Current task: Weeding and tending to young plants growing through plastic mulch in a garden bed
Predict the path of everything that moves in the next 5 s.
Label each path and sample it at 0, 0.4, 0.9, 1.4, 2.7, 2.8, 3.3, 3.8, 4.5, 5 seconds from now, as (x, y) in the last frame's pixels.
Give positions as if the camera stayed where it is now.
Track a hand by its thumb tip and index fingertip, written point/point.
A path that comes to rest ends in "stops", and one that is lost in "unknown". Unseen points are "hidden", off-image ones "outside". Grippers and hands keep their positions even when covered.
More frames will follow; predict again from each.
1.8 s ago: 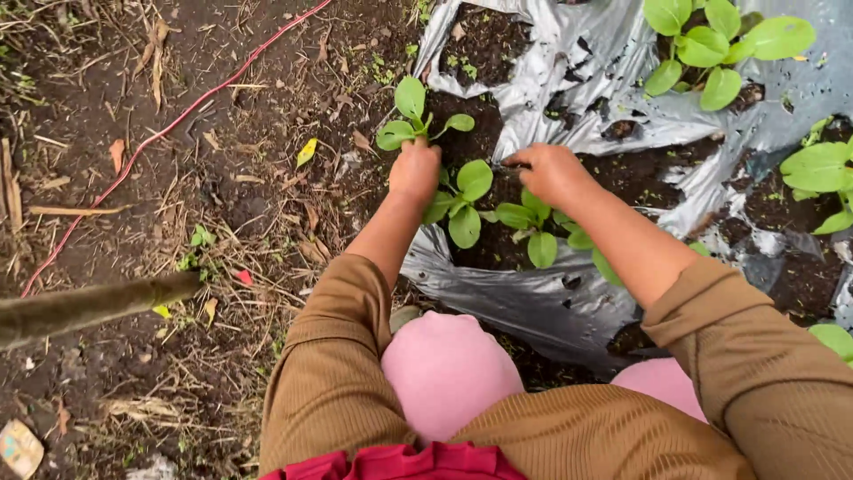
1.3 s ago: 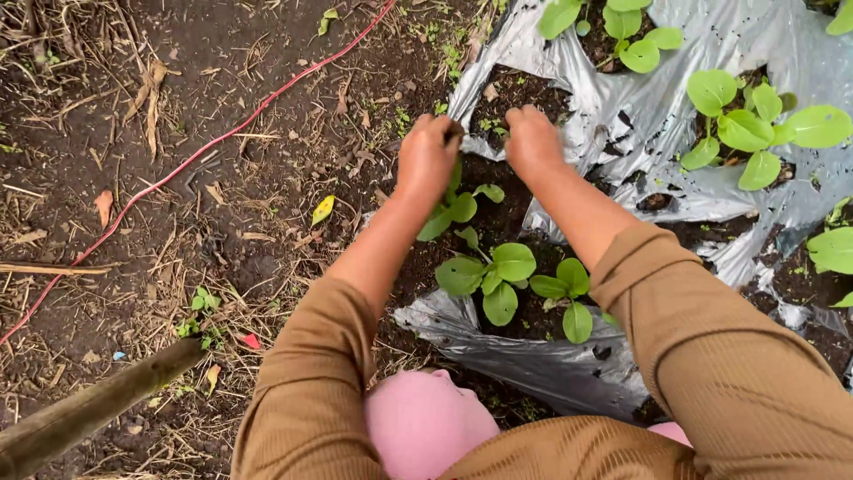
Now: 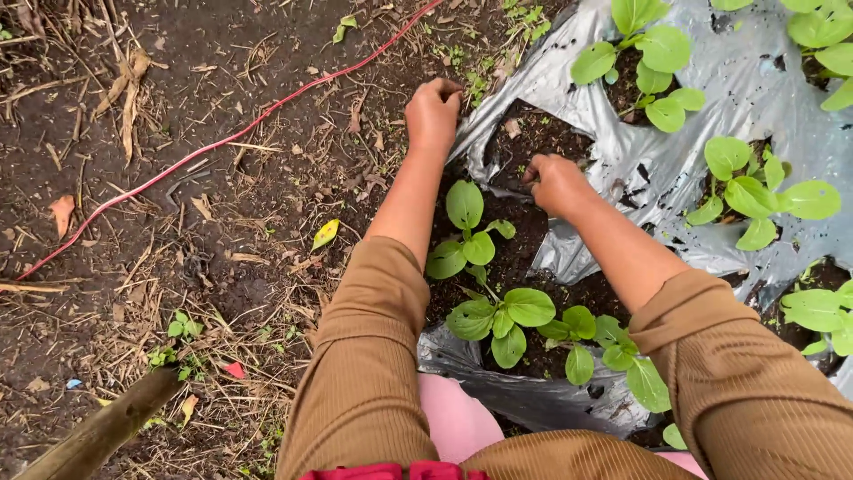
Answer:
left hand: (455, 94)/(459, 89) (466, 95)/(479, 89) (551, 44)/(550, 19) (493, 78)/(495, 63) (381, 128)/(378, 113) (412, 161)/(393, 116) (381, 113)/(369, 98) (416, 172)/(427, 164) (391, 202)/(378, 190) (363, 416)/(351, 401)
right hand: (537, 190)/(526, 184) (541, 194)/(527, 186) (535, 201)/(530, 185) (541, 199)/(529, 187) (535, 188)/(530, 174) (535, 190)/(532, 177) (535, 182)/(538, 172) (536, 186)/(538, 180) (547, 188)/(534, 175) (490, 242)/(471, 229)

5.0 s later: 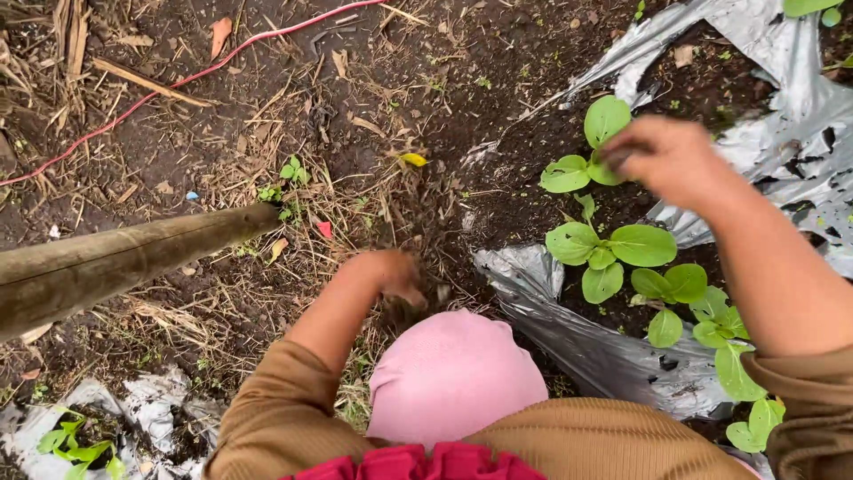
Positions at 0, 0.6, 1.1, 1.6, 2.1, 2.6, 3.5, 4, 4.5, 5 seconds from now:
small yellow leaf: (414, 160) (431, 217) hidden hidden hidden hidden hidden hidden hidden hidden
left hand: (427, 308)/(415, 295) (449, 259)/(440, 212) (343, 208)/(317, 177) (359, 285)/(362, 282) (495, 242)/(484, 221) (693, 76)/(688, 77) (750, 239)/(784, 212) (721, 215)/(760, 203) (718, 216)/(760, 199) (711, 222)/(752, 195)
right hand: (618, 169)/(600, 152) (495, 249)/(488, 241) (525, 284)/(508, 272) (563, 303)/(547, 292) (750, 127)/(728, 113) (690, 122)/(690, 118) (793, 239)/(824, 224) (791, 229)/(805, 224) (756, 275)/(771, 267) (735, 273)/(737, 264)

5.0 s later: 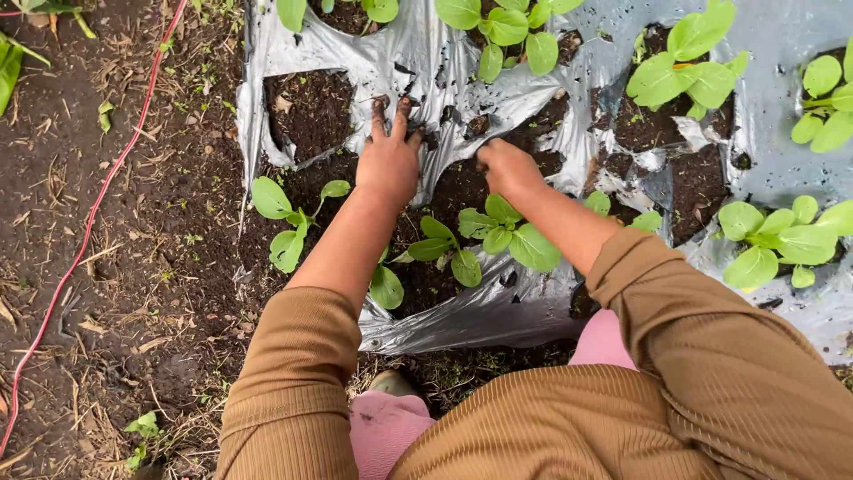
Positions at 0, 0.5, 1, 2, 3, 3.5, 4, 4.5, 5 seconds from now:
left hand: (414, 175)/(418, 134) (417, 177)/(419, 133) (423, 179)/(427, 133) (435, 184)/(423, 134) (438, 184)/(425, 129) (437, 185)/(421, 128) (440, 186)/(425, 127) (440, 187)/(426, 130) (417, 187)/(413, 136)
right hand: (490, 174)/(484, 167) (538, 180)/(543, 164) (514, 195)/(506, 192) (636, 34)/(638, 22) (563, 70)/(558, 39) outside outside outside (635, 320)/(611, 285)

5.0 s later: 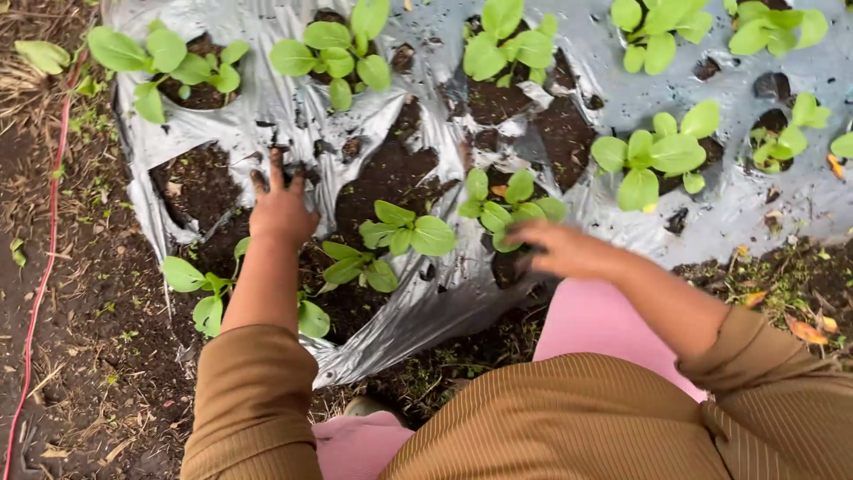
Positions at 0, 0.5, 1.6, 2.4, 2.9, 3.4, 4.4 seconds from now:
dry orange leaf: (500, 191) hidden hidden hidden (543, 324) (530, 324) (530, 324)
left hand: (318, 217)/(299, 174) (507, 294)/(497, 244) (518, 289)/(457, 240) (489, 217)/(488, 207) (487, 228)/(490, 214) (485, 288)/(509, 274) (377, 173)/(382, 170)
right hand: (528, 266)/(500, 242) (574, 147)/(572, 141) (567, 183)/(564, 179) (516, 185)/(513, 182) (629, 309)/(607, 286) (658, 268)/(628, 243) (498, 185)/(480, 178)

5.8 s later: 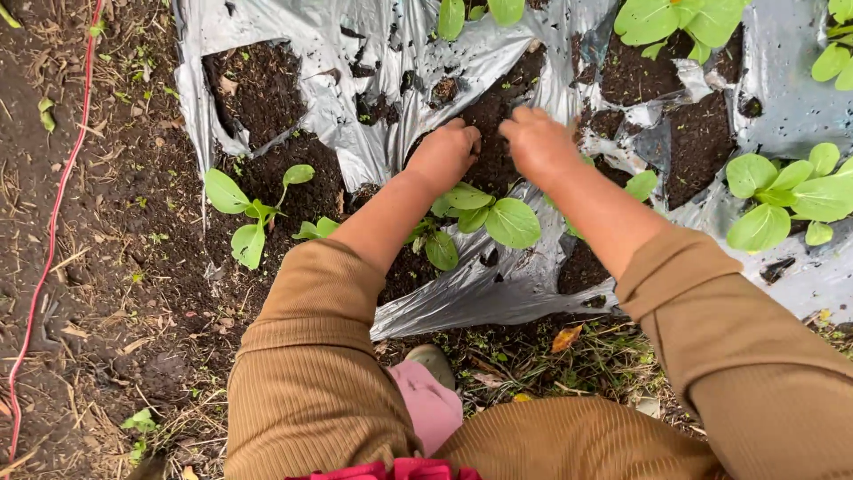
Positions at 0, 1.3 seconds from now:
left hand: (470, 156)/(473, 148) (501, 135)/(523, 123)
right hand: (515, 137)/(504, 135) (555, 217)/(550, 207)

